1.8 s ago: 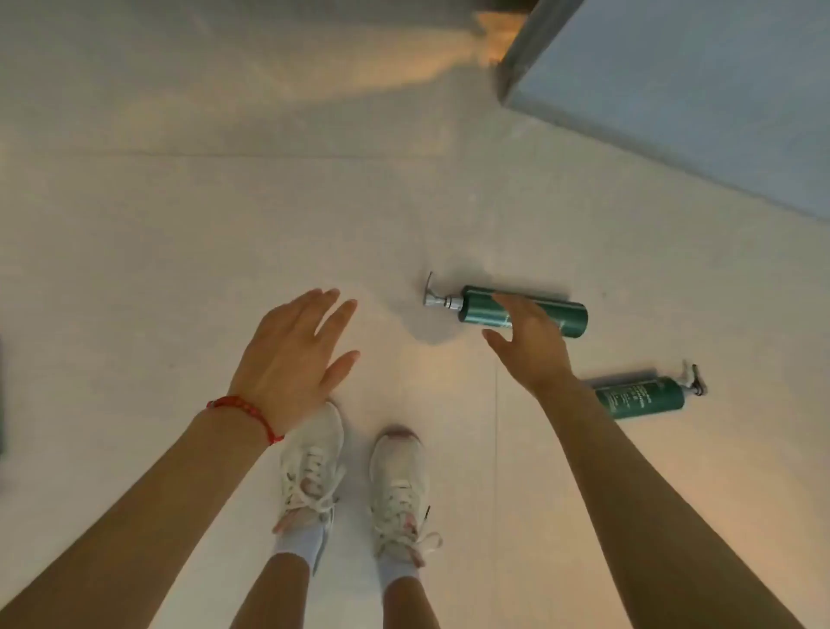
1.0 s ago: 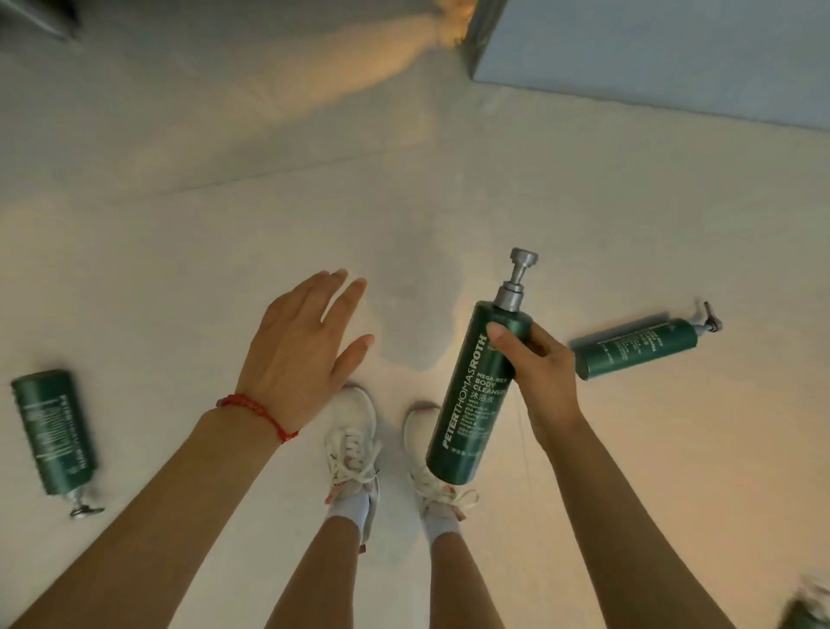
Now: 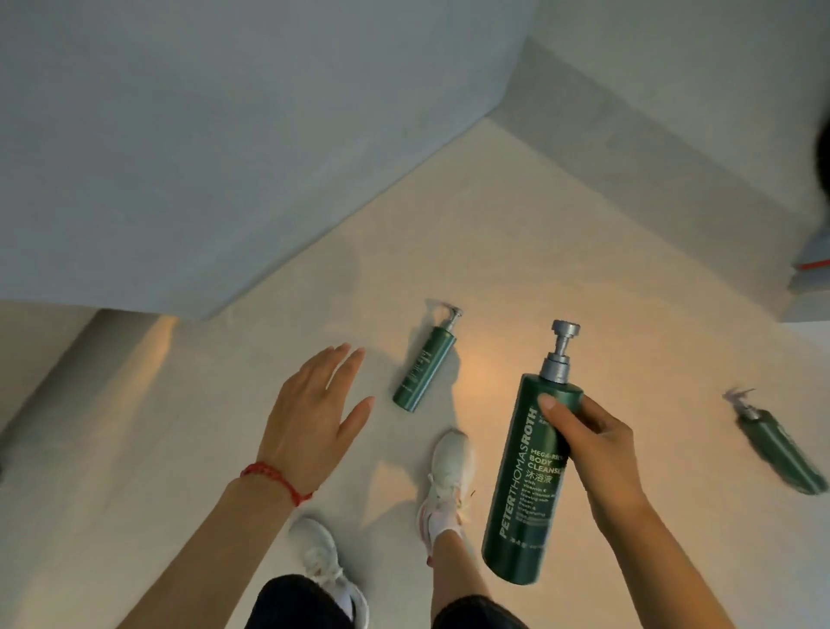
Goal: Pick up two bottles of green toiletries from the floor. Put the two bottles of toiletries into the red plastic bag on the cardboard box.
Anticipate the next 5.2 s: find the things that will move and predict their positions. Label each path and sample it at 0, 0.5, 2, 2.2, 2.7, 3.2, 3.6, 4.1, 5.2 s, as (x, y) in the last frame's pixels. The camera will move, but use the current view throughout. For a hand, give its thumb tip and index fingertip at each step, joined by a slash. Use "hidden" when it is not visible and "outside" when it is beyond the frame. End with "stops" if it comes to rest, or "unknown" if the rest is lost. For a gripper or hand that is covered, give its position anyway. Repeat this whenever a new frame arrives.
green pump bottle: (534, 467) (547, 413) outside outside hidden hidden hidden hidden hidden
green pump bottle: (427, 364) (427, 364) (569, 402) (752, 599) hidden hidden hidden hidden hidden
left hand: (378, 388)/(357, 353) (449, 338)/(436, 322) (661, 316)/(657, 297) outside unknown
right hand: (541, 404)/(535, 398) (556, 373)/(555, 375) outside unknown

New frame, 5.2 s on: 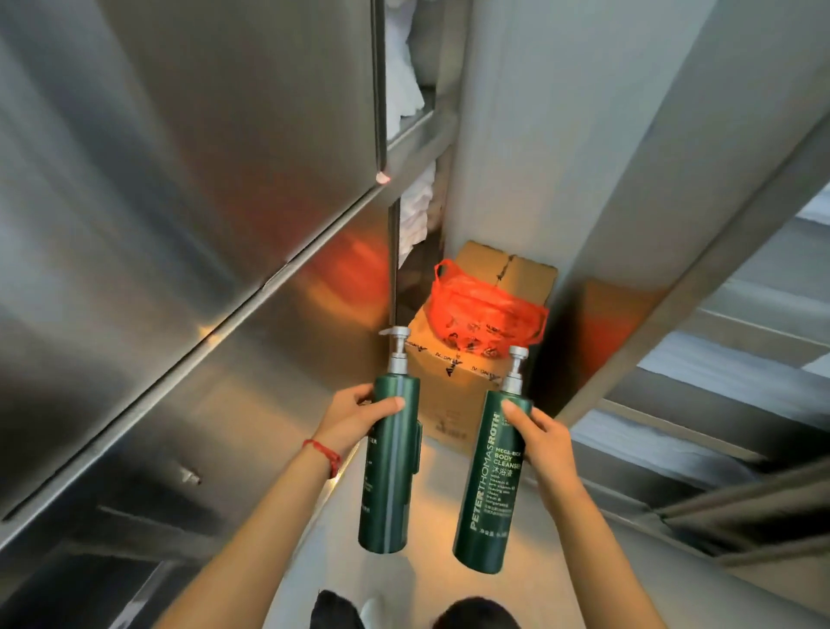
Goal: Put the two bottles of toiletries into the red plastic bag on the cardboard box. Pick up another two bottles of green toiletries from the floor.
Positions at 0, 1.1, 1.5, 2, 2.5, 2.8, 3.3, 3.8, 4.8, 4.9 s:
green pump bottle: (494, 471) (526, 279) (524, 278) (520, 287) (515, 285) stops
green pump bottle: (390, 454) (487, 251) (490, 260) (490, 274) (490, 282) stops
left hand: (403, 403)/(400, 392) (500, 232)/(498, 212) (500, 251)/(492, 235) (495, 276)/(492, 253) (493, 282)/(489, 263) (493, 278)/(488, 259) (491, 278)/(480, 259) (474, 289)/(471, 275) (541, 425)/(556, 402) (571, 453)/(584, 431)
right hand: (499, 405)/(496, 409) (530, 244)/(543, 235) (518, 256)/(537, 248) (508, 274)/(528, 264) (503, 273)/(522, 260) (503, 273)/(520, 259) (506, 277)/(524, 266) (522, 297)/(537, 292) (625, 535)/(667, 539) (660, 596)/(708, 610)

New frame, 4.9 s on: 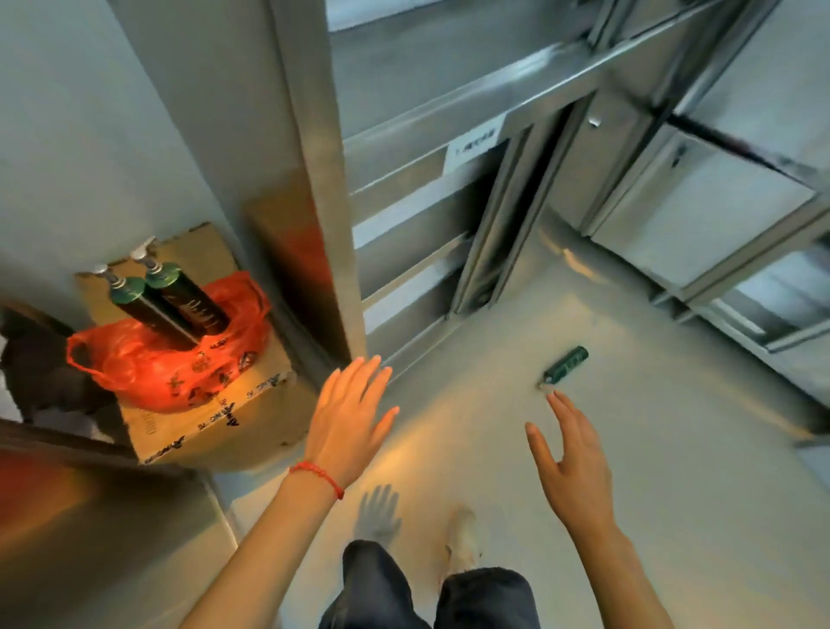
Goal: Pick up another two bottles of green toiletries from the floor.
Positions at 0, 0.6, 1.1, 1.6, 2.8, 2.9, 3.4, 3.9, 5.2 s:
green pump bottle: (563, 367) (563, 367) (563, 367) (563, 367) (563, 367) (563, 367) (561, 364) (565, 378) (692, 351)
left hand: (396, 409)/(384, 375) (736, 401)/(704, 369) (776, 302)/(737, 288) (720, 218)/(686, 212) (615, 344)/(591, 355) (598, 351)/(577, 362) (570, 392)/(554, 396) (564, 396)/(549, 400) (689, 428)/(665, 444)
right hand: (526, 426)/(545, 393) outside outside (796, 235)/(799, 217) (605, 321)/(593, 314) (589, 335)/(579, 329) (560, 374)/(549, 365) (552, 379)/(551, 377) (680, 342)/(648, 355)

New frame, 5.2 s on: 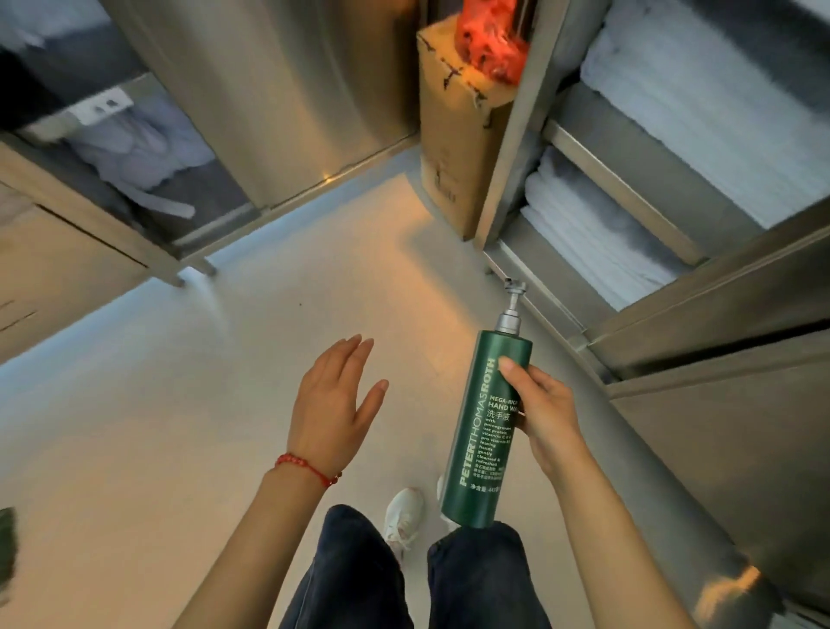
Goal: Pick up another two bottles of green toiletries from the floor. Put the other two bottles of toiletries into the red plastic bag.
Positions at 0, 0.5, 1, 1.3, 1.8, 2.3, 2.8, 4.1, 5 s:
green pump bottle: (489, 419) (307, 403) outside outside outside outside outside outside outside
green pump bottle: (6, 547) (6, 547) (6, 547) (6, 547) (6, 547) (6, 547) (6, 547) (3, 550) outside
left hand: (382, 382)/(367, 344) (143, 458)/(149, 442) outside outside outside outside outside outside outside
right hand: (496, 367)/(486, 362) (284, 340)/(291, 352) outside outside outside outside outside outside outside

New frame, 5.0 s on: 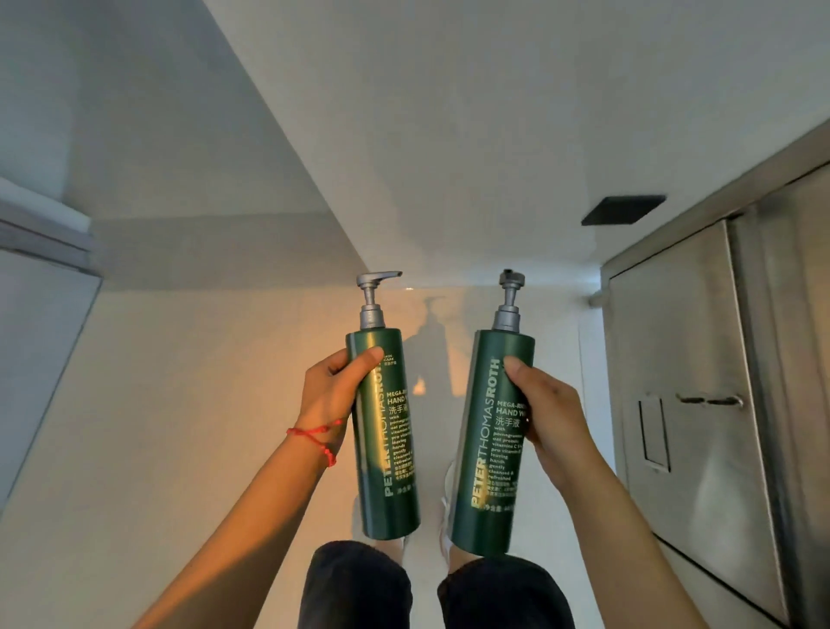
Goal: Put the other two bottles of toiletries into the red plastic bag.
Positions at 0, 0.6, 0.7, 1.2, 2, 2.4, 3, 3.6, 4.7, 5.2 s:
green pump bottle: (494, 431) (623, 569) (624, 585) outside hidden hidden hidden hidden hidden hidden
green pump bottle: (384, 423) (411, 496) (420, 485) (486, 541) hidden hidden hidden hidden hidden hidden
left hand: (381, 351)/(380, 359) (427, 355)/(423, 371) (450, 348)/(447, 359) (628, 442)/(618, 464) unknown
right hand: (498, 366)/(485, 375) (668, 440)/(632, 448) (691, 461)/(646, 465) outside unknown

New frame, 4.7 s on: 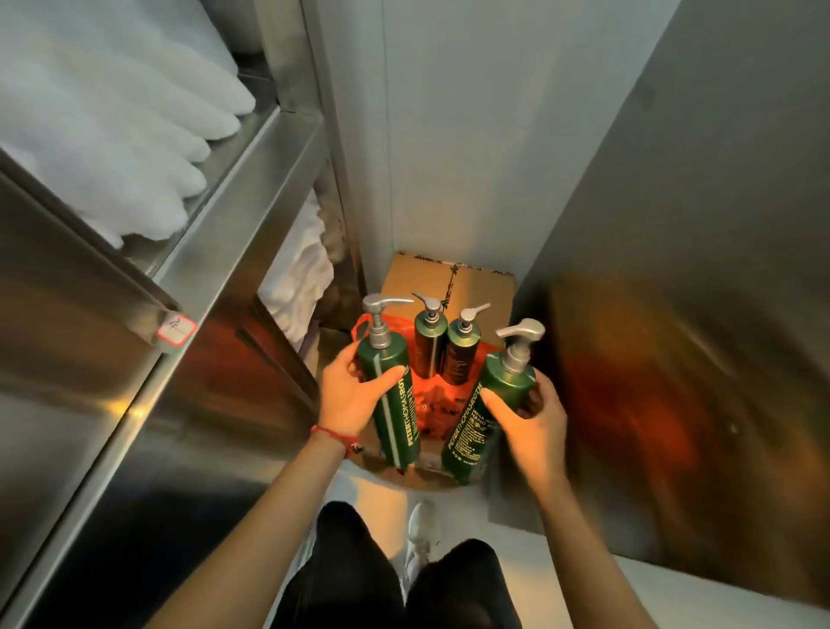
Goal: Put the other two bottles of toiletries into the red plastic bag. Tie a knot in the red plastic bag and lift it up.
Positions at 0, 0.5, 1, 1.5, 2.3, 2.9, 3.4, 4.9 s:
green pump bottle: (488, 412) (469, 352) (457, 353) (457, 358) (448, 357) stops
green pump bottle: (390, 392) (390, 320) (399, 325) (412, 329) (414, 337) stops
red plastic bag: (434, 396) (434, 396) (434, 396) (434, 396) (434, 396) (434, 396) (434, 396) (434, 336)
left hand: (400, 374)/(383, 343) (405, 349)/(381, 317) (416, 366)/(401, 333) (424, 376)/(411, 344) (428, 383)/(414, 345) (424, 384)/(410, 344) (373, 335)/(365, 317) (422, 266)/(419, 256)
right hand: (482, 396)/(508, 363) (457, 366)/(493, 344) (443, 373)/(476, 355) (443, 382)/(471, 359) (436, 383)/(462, 357) (437, 383)/(467, 355) (503, 367)/(516, 353) (499, 287)/(498, 279)

